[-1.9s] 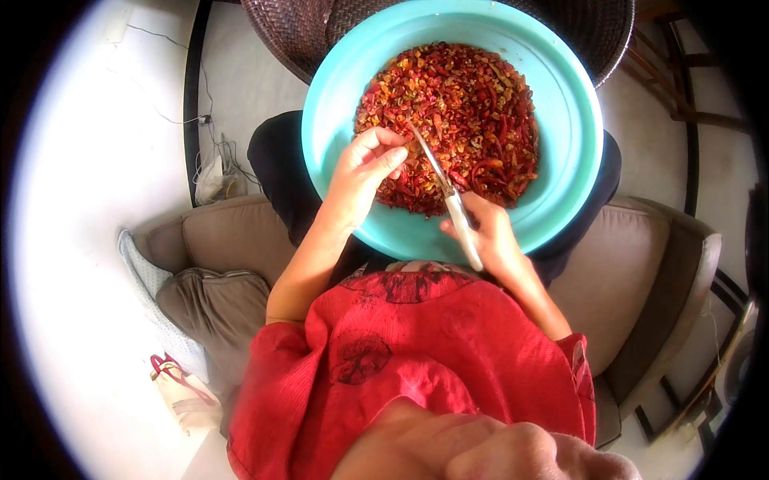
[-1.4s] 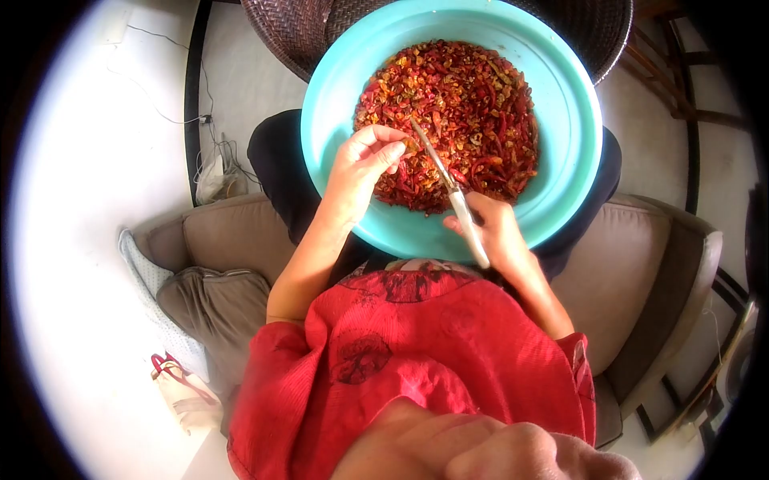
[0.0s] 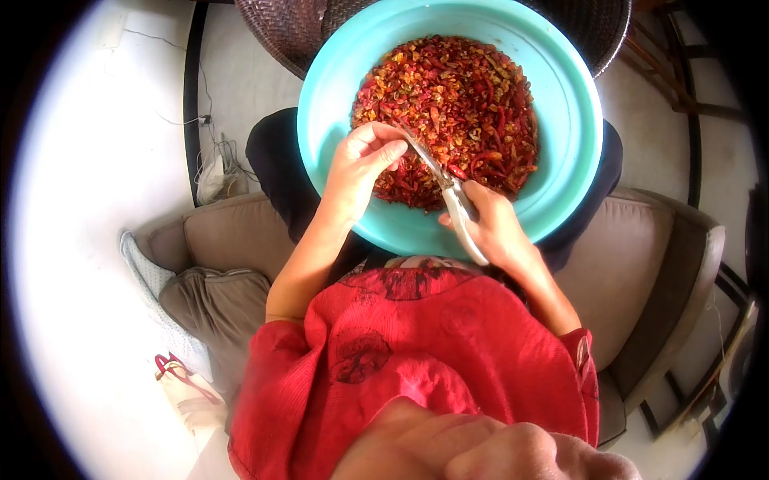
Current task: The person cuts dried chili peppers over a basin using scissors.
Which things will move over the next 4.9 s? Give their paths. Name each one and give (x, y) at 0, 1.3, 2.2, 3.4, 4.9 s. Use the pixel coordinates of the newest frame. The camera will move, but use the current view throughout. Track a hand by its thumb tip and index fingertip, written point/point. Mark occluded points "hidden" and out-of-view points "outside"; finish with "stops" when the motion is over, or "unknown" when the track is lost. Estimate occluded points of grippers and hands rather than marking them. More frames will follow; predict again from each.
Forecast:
left hand: (402, 144)/(402, 138) (397, 144)/(404, 136) (398, 144)/(403, 136) (407, 144)/(406, 143) (419, 150)/(425, 148)
right hand: (441, 218)/(464, 203) (443, 225)/(458, 208) (443, 223)/(465, 204) (443, 217)/(471, 209) (451, 219)/(479, 200)

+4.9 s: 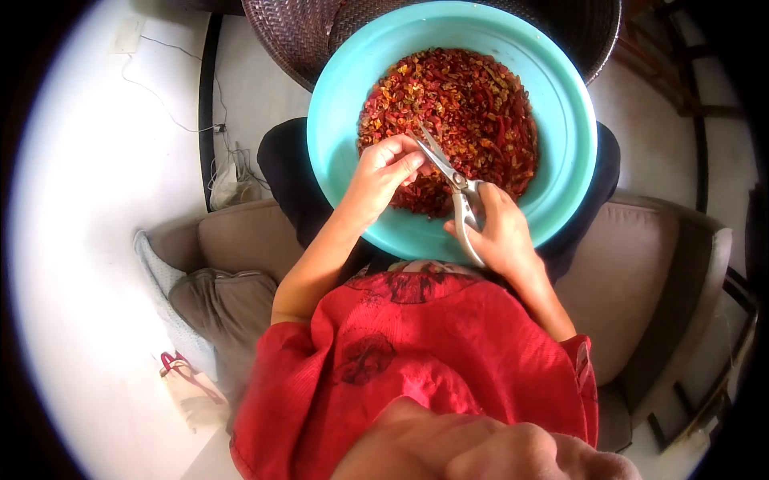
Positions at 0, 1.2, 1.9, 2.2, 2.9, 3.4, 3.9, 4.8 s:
dried red chili pepper: (423, 151) (419, 145) (413, 146) (414, 145) (408, 144) (412, 149) (415, 147) (411, 139)
left hand: (420, 156)/(426, 154) (413, 146)/(415, 145) (409, 154)/(409, 145) (406, 151)/(408, 144) (404, 151)/(405, 146) (407, 158)/(411, 155) (407, 149)/(413, 150) (404, 147)/(407, 144)
right hand: (451, 223)/(478, 204) (447, 219)/(467, 217) (454, 221)/(471, 209) (444, 227)/(468, 208) (444, 228)/(468, 211) (452, 221)/(474, 210) (448, 227)/(469, 207) (447, 224)/(466, 208)

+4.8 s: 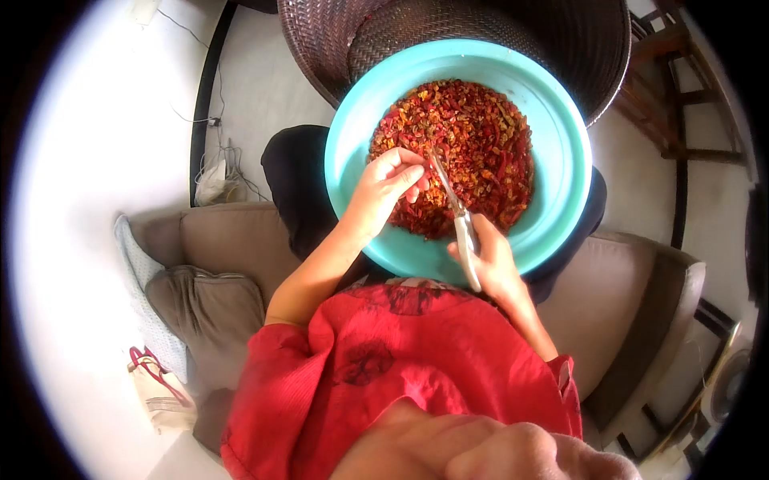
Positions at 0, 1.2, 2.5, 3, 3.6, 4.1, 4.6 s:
metal scissors with white handles: (459, 210) (455, 212) (453, 206) (448, 209) (451, 211) (446, 212) (476, 219)
left hand: (419, 170)/(422, 167) (412, 166)/(416, 169) (415, 167)/(421, 168) (412, 162)/(416, 165) (412, 164)/(416, 164) (412, 164)/(416, 164) (450, 176)/(454, 163)
right hand: (449, 246)/(466, 232) (445, 243)/(457, 238) (443, 244)/(462, 227) (437, 247)/(456, 232) (438, 243)/(449, 235) (435, 249)/(446, 235) (462, 253)/(471, 242)

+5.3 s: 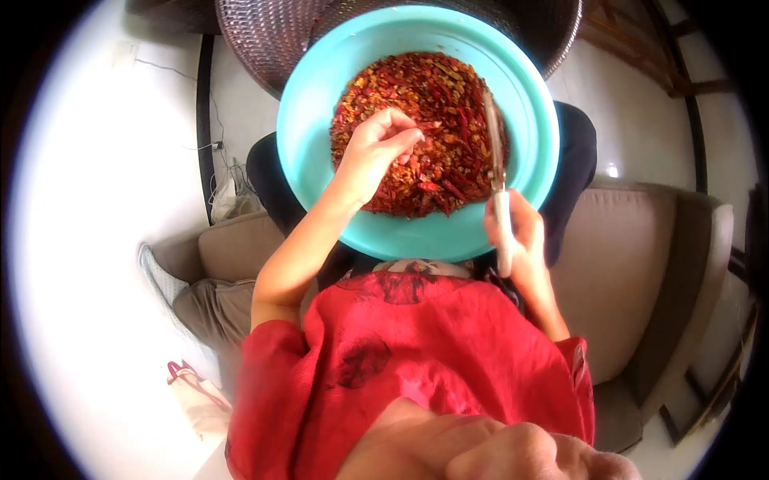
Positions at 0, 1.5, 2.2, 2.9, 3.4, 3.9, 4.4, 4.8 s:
metal scissors with white handles: (499, 185) (428, 181) (417, 188) (420, 189) (418, 190) (417, 189) (420, 189) (474, 162)
dried red chili pepper: (425, 127) (356, 136) (365, 143) (371, 142) (368, 141) (368, 139) (365, 140) hidden
left hand: (415, 134)/(417, 133) (346, 139)/(353, 133) (363, 146)/(359, 141) (363, 145)/(363, 141) (359, 143)/(361, 140) (363, 143)/(363, 139) (361, 145)/(360, 142) (406, 177)/(412, 166)
right hand: (482, 221)/(489, 213) (415, 223)/(434, 208) (413, 223)/(439, 211) (411, 230)/(434, 216) (411, 230)/(432, 217) (412, 227)/(431, 214) (419, 219)/(441, 209) (458, 198)/(468, 196)

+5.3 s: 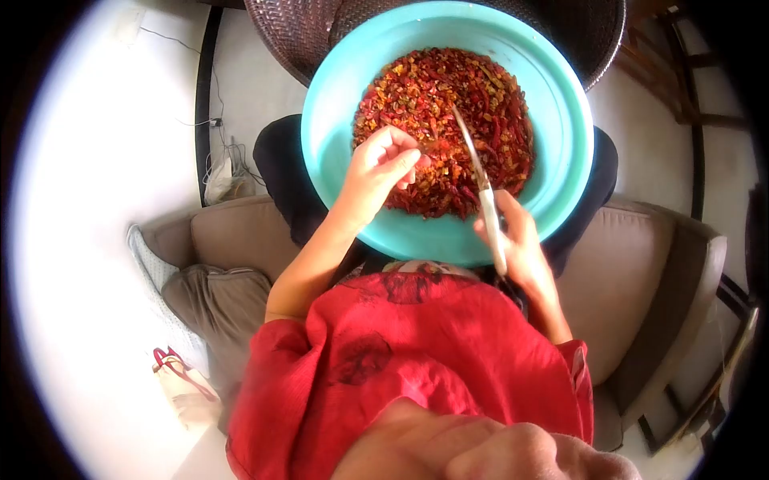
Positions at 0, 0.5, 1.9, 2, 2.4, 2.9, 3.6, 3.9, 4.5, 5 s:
metal scissors with white handles: (483, 184) (463, 188) (450, 193) (450, 193) (448, 193) (449, 192) (446, 191) (443, 192) (448, 190) (442, 195)
dark red dried chili pepper: (431, 148) (412, 136) (412, 139) (412, 139) (409, 137) (408, 135) (399, 132) (393, 129) hidden hidden
left hand: (417, 157)/(419, 153) (400, 144)/(413, 134) (403, 141)/(410, 136) (402, 142)/(409, 137) (399, 139)/(406, 135) (404, 138)/(407, 136) (395, 134)/(397, 133) (390, 130)/(393, 132) (386, 134)/(385, 136) (394, 137)/(394, 136)
right hand: (473, 223)/(485, 211) (454, 231)/(475, 217) (444, 225)/(459, 221) (444, 225)/(459, 220) (442, 229)/(449, 228) (441, 226)/(458, 223) (438, 232)/(463, 219) (439, 224)/(456, 220) (438, 224)/(448, 220) (436, 230)/(447, 224)

